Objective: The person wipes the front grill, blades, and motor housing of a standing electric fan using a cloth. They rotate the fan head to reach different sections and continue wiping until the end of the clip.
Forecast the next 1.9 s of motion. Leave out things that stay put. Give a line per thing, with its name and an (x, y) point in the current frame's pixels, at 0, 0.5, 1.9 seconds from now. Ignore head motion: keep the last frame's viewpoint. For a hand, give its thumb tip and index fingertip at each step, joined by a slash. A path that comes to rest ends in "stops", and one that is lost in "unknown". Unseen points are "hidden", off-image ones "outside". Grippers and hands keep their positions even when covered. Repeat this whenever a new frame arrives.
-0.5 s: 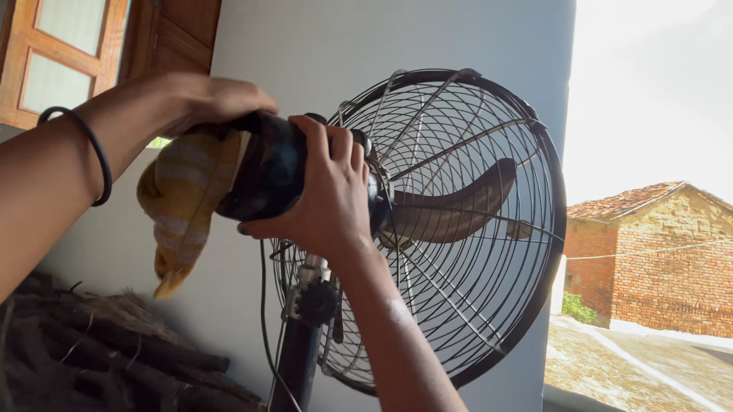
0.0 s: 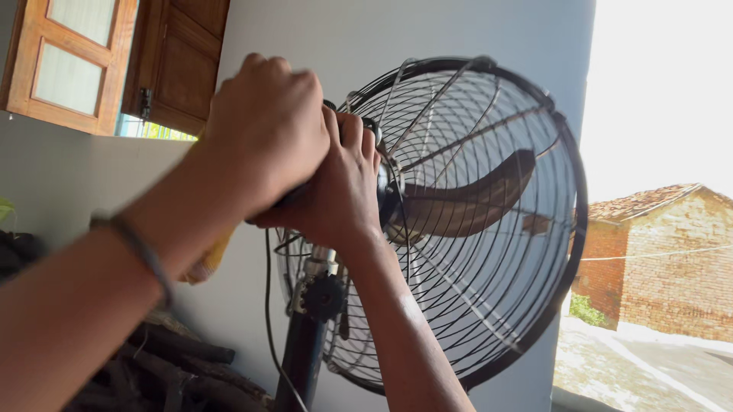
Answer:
yellow striped cloth: (208, 254) (210, 201) (224, 227)
left hand: (313, 122)/(294, 116) (298, 94)/(280, 96) (304, 95)/(303, 82)
right hand: (259, 218)/(307, 114) (258, 216)/(319, 104) (272, 207)/(312, 102)

